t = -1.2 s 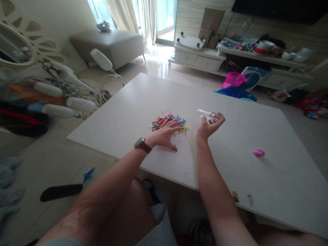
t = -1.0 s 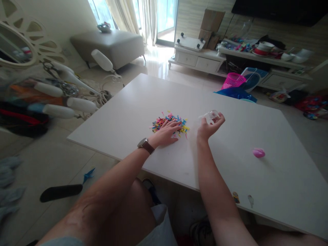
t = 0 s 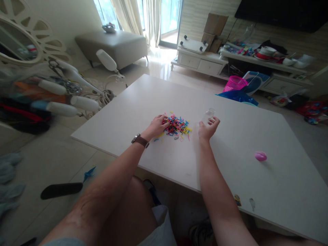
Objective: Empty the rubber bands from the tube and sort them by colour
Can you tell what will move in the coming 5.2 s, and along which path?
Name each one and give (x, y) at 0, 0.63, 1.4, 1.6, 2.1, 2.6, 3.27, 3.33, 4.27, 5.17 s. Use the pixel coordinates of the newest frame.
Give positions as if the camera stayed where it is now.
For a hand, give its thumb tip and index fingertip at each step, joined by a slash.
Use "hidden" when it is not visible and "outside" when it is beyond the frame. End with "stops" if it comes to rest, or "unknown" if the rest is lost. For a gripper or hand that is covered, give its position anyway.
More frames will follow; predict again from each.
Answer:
pile of multicoloured rubber bands: (176, 126) (171, 127) (170, 128) (170, 128) (170, 128) (170, 128) (170, 128) (170, 128) (170, 127) (167, 125)
left hand: (169, 122)/(168, 119) (169, 116)/(169, 114) (160, 108)/(162, 110) (158, 109)/(160, 110) (155, 108)/(157, 110) (156, 118)/(157, 118) (160, 122)/(160, 123) (159, 121)/(159, 122) (158, 116)/(157, 117) (155, 114)/(156, 115)
right hand: (202, 121)/(214, 117) (172, 125)/(172, 121) (180, 116)/(179, 117) (176, 110)/(175, 111) (166, 109)/(163, 113) (176, 111)/(174, 115) (179, 119)/(181, 122) (179, 116)/(180, 119) (176, 113)/(172, 116) (154, 140)/(153, 125)

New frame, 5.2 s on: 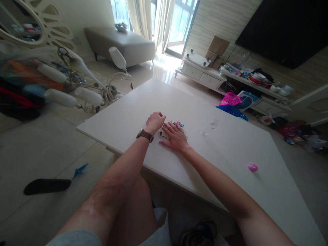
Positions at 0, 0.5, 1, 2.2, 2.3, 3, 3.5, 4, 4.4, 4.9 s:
clear plastic tube: (210, 128) (210, 128) (210, 128) (210, 128) (210, 128) (210, 128) (211, 127) (249, 133) (267, 157) (266, 156)
pile of multicoloured rubber bands: (175, 129) (175, 131) (172, 130) (170, 130) (168, 129) (166, 128) stops
left hand: (164, 117)/(164, 118) (163, 114)/(165, 118) (170, 118)/(173, 121) (168, 117)/(169, 118) (168, 117)/(170, 118) (184, 138)/(187, 139) (181, 132)/(184, 134) (185, 127)/(186, 128) (177, 117)/(177, 116) (191, 115)/(190, 114)
right hand: (161, 142)/(162, 128) (193, 122)/(189, 121) (176, 121)/(174, 120) (179, 123)/(177, 123) (178, 122)/(176, 122) (207, 141)/(213, 137) (206, 130)/(219, 127) (236, 137)/(243, 135) (255, 158)/(263, 157) (264, 154)/(280, 152)

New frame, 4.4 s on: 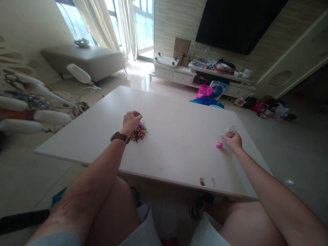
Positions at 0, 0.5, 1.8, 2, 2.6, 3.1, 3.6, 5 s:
left hand: (140, 118)/(141, 117) (144, 113)/(145, 112) (143, 133)/(141, 133) (142, 129)/(140, 130) (157, 130)/(156, 130) (165, 129)/(165, 128) (159, 126)/(161, 122) (145, 129)/(146, 129)
right hand: (221, 136)/(227, 134) (223, 131)/(236, 126) (206, 143)/(204, 142) (205, 143)/(203, 141) (200, 143)/(197, 142) (198, 144)/(196, 144) (198, 145)/(196, 145) (197, 155)/(192, 151)

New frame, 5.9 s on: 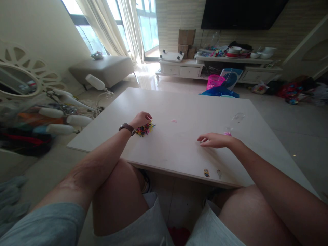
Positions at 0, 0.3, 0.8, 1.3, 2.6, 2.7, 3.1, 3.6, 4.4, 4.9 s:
yellow rubber band: hidden hidden hidden hidden hidden hidden hidden hidden (157, 125) (167, 132)
left hand: (151, 122)/(152, 121) (151, 122)/(152, 121) (159, 127)/(160, 125) (168, 128)/(170, 126) (167, 130)/(170, 128) (167, 129)/(170, 128) (158, 120)/(161, 119) (153, 128)/(153, 126) (155, 124)/(156, 123) (165, 132)/(166, 131)
right hand: (201, 146)/(197, 143) (201, 146)/(197, 143) (201, 146)/(197, 143) (201, 146)/(197, 143) (201, 146)/(198, 143) (201, 146)/(198, 143) (201, 146)/(197, 143) (201, 146)/(197, 143) (196, 140)/(194, 139) (182, 144)/(176, 139)

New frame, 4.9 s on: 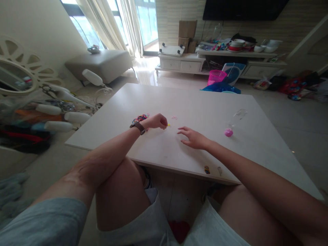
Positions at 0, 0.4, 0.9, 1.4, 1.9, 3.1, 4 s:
yellow rubber band: (167, 129) (172, 131) (176, 131) (180, 131) (166, 126) stops
black rubber band: hidden hidden hidden (155, 121) hidden (156, 122) (165, 124)
left hand: (165, 129)/(166, 128) (171, 133)/(172, 130) (174, 132)/(174, 131) (181, 132)/(179, 129) (168, 123)/(166, 123) (154, 124)/(156, 123) (164, 124)/(165, 123)
right hand: (182, 141)/(176, 135) (178, 142)/(171, 134) (180, 134)/(178, 135) (180, 131)/(179, 131) (185, 127)/(184, 126) (188, 129)/(186, 129) (186, 130)/(185, 127)

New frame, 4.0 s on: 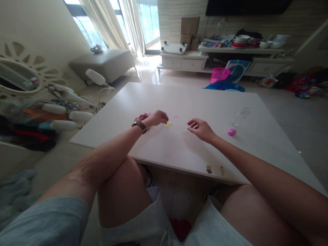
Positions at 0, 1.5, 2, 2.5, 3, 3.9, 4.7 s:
black rubber band: (167, 123) (193, 122) (193, 120) stops
left hand: (166, 123)/(167, 122) (177, 124)/(175, 123) (164, 117)/(164, 116) (153, 117)/(153, 116) (145, 130)/(148, 128) (148, 129)/(150, 128) (150, 123)/(147, 124)
right hand: (188, 128)/(187, 126) (194, 122)/(193, 122) (197, 122)/(195, 121) (194, 126)/(191, 123) (196, 128)/(193, 126) stops

